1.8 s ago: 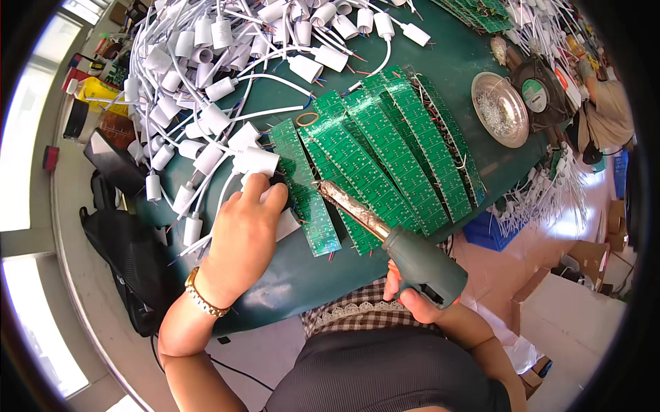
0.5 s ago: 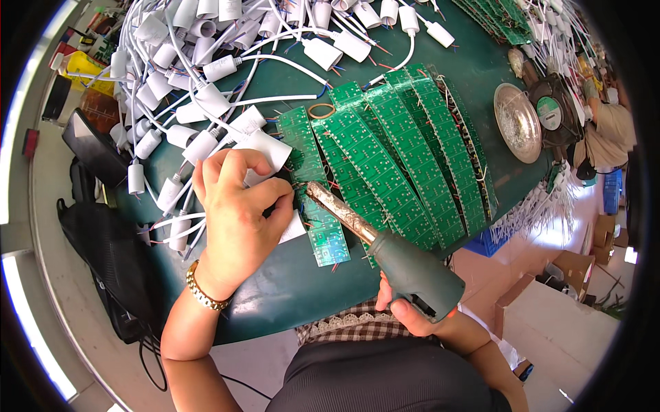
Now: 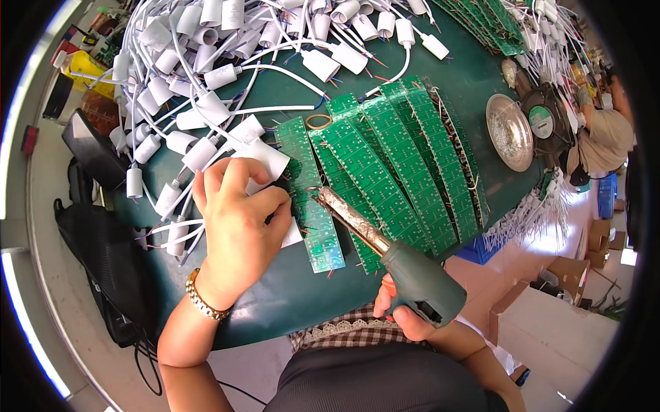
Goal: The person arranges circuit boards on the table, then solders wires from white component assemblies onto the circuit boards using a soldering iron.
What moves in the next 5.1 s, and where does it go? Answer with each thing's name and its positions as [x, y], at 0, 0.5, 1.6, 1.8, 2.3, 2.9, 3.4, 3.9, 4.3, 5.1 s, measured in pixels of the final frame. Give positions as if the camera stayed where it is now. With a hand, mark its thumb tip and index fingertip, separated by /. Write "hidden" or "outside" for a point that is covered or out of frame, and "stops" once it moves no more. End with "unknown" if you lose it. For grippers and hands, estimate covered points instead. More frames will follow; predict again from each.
dark green soldering gun: [409, 270] [409, 274] [419, 271] [444, 265] [463, 260] [429, 273] [386, 288] [401, 284] [422, 286] [432, 276]
white lamp socket with cable: [268, 216] [269, 216] [259, 199] [270, 191] [289, 176] stops
white lamp socket with cable: [290, 233] [290, 233] [290, 233] [290, 233] [288, 236] [268, 223] [266, 219] [275, 220] [277, 219] [281, 217]
left hand: [273, 208]/[280, 201] [277, 205]/[281, 201] [233, 221]/[222, 220] [242, 179]/[247, 163] [294, 242]/[299, 223] [276, 216]/[276, 208] [277, 213]/[277, 204] [281, 214]/[284, 208] stops
right hand: [387, 319]/[380, 280] [382, 326]/[377, 286] [396, 323]/[385, 280] [427, 312]/[412, 265] [447, 305]/[432, 263] [415, 321]/[398, 277] [367, 324]/[366, 297] [372, 318]/[376, 300] [396, 337]/[390, 288] [408, 315]/[394, 300]

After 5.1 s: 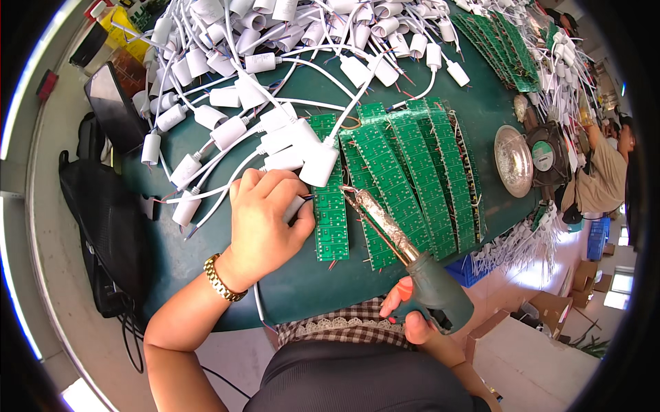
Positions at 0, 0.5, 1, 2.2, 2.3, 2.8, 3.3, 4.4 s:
dark green soldering gun: [431, 280] [428, 280] [399, 287] [425, 282] [420, 285] [441, 272] [450, 274] [415, 298]
white lamp socket with cable: [294, 208] [290, 212] [283, 209] [283, 211] [289, 210] [292, 188] [296, 181] [296, 181]
white lamp socket with cable: [229, 132] [229, 132] [229, 132] [229, 132] [229, 132] [229, 132] [231, 123] [288, 234]
left hand: [301, 205]/[304, 195] [299, 208]/[303, 200] [294, 209]/[297, 203] [294, 207]/[299, 200] [289, 210]/[293, 189] [268, 175]/[285, 155] [228, 142]/[217, 119] [296, 225]/[303, 219]
right hand: [407, 314]/[392, 300] [406, 309]/[390, 290] [381, 323]/[380, 309] [406, 325]/[397, 285] [396, 326]/[393, 289] [423, 314]/[412, 279] [434, 312]/[424, 276] [396, 333]/[388, 302]

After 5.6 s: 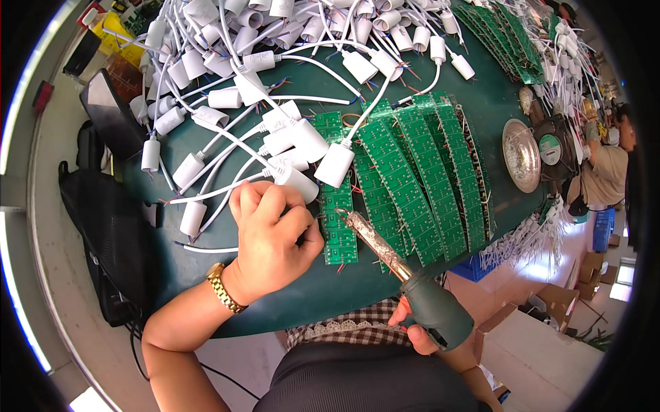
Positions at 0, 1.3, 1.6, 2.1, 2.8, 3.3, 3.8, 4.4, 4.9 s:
dark green soldering gun: [427, 299] [432, 302] [434, 299] [439, 293] [415, 299] [432, 297] [435, 294] [426, 291] [419, 293]
right hand: [401, 333]/[400, 304] [404, 336]/[402, 311] [406, 337]/[405, 299] [411, 337]/[410, 296] [391, 328]/[392, 311] [405, 333]/[401, 305] [404, 334]/[404, 299] [401, 326]/[401, 295] [391, 330]/[393, 300]

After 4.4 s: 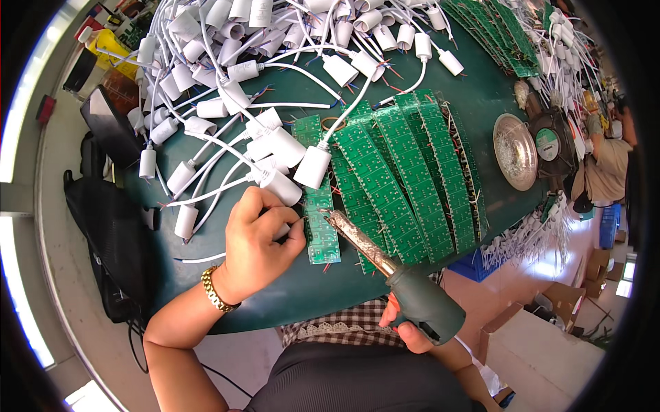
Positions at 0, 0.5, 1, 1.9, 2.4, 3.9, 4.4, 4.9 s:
dark green soldering gun: [415, 293] [407, 295] [432, 292] [441, 286] [460, 281] [491, 286] [472, 306] [425, 316]
white lamp socket with cable: [282, 233] [282, 230] [282, 230] hidden hidden [281, 248] stops
white lamp socket with cable: [234, 97] [234, 97] [234, 97] [234, 97] [234, 97] [106, 169] hidden hidden
left hand: [291, 224]/[291, 219] [292, 222]/[293, 217] [295, 223]/[294, 219] [294, 225]/[295, 216] [311, 243]/[315, 226] [147, 154]/[114, 126] [301, 274]/[310, 274] [298, 260]/[304, 262]
right hand: [388, 327]/[389, 296] [378, 330]/[382, 301] [398, 338]/[401, 291] [413, 327]/[410, 285] [428, 318]/[431, 278] [463, 307]/[465, 276] [454, 346]/[446, 301] [406, 345]/[405, 334]

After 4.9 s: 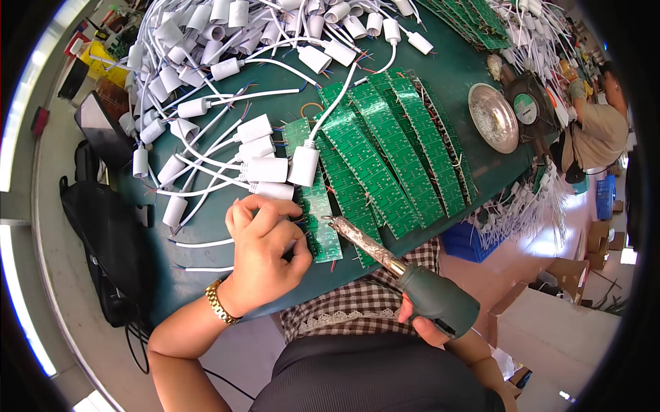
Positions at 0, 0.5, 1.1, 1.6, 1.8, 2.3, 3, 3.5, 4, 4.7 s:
dark green soldering gun: [427, 290] [413, 300] [442, 290] [450, 290] [438, 296] [420, 298] [431, 235] [466, 244] [494, 260] [485, 256]
white lamp socket with cable: hidden hidden hidden hidden hidden hidden hidden [293, 257] [300, 220] [300, 220]
left hand: [290, 243]/[295, 242] [296, 243]/[296, 240] [296, 242]/[296, 241] [295, 240]/[297, 238] [296, 244]/[297, 245] [296, 244]/[298, 243] [297, 245]/[298, 239] [265, 266]/[266, 264] [192, 110]/[189, 99] [120, 176]/[121, 152]
right hand: [411, 323]/[408, 312] [398, 335]/[397, 308] [413, 318]/[417, 302] [417, 324]/[421, 297] [419, 329]/[414, 310] [403, 327]/[401, 309] [420, 282]/[392, 242] [441, 285]/[432, 244] [469, 288]/[467, 254] [461, 288]/[452, 251]

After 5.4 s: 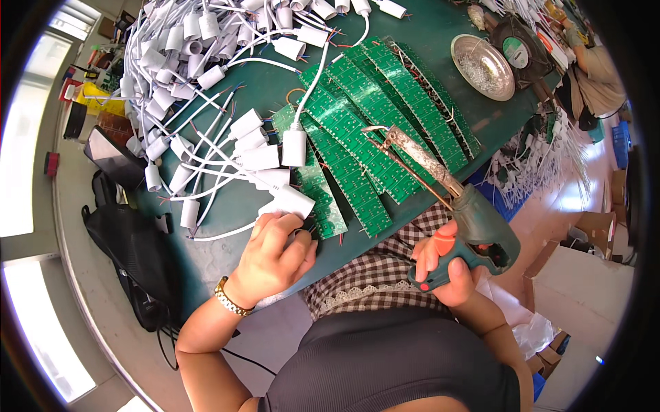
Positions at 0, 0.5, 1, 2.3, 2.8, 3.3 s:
dark green soldering gun: [474, 218] [450, 270] [443, 281] [447, 282] [437, 289] [454, 287]
white lamp socket with cable: hidden [289, 242] [300, 243] [296, 242] [303, 245] [305, 242]
right hand: [457, 264]/[440, 225] [423, 302]/[417, 277] [454, 320]/[450, 311] [429, 312]/[430, 302] [418, 315]/[417, 288] [418, 314]/[418, 289]

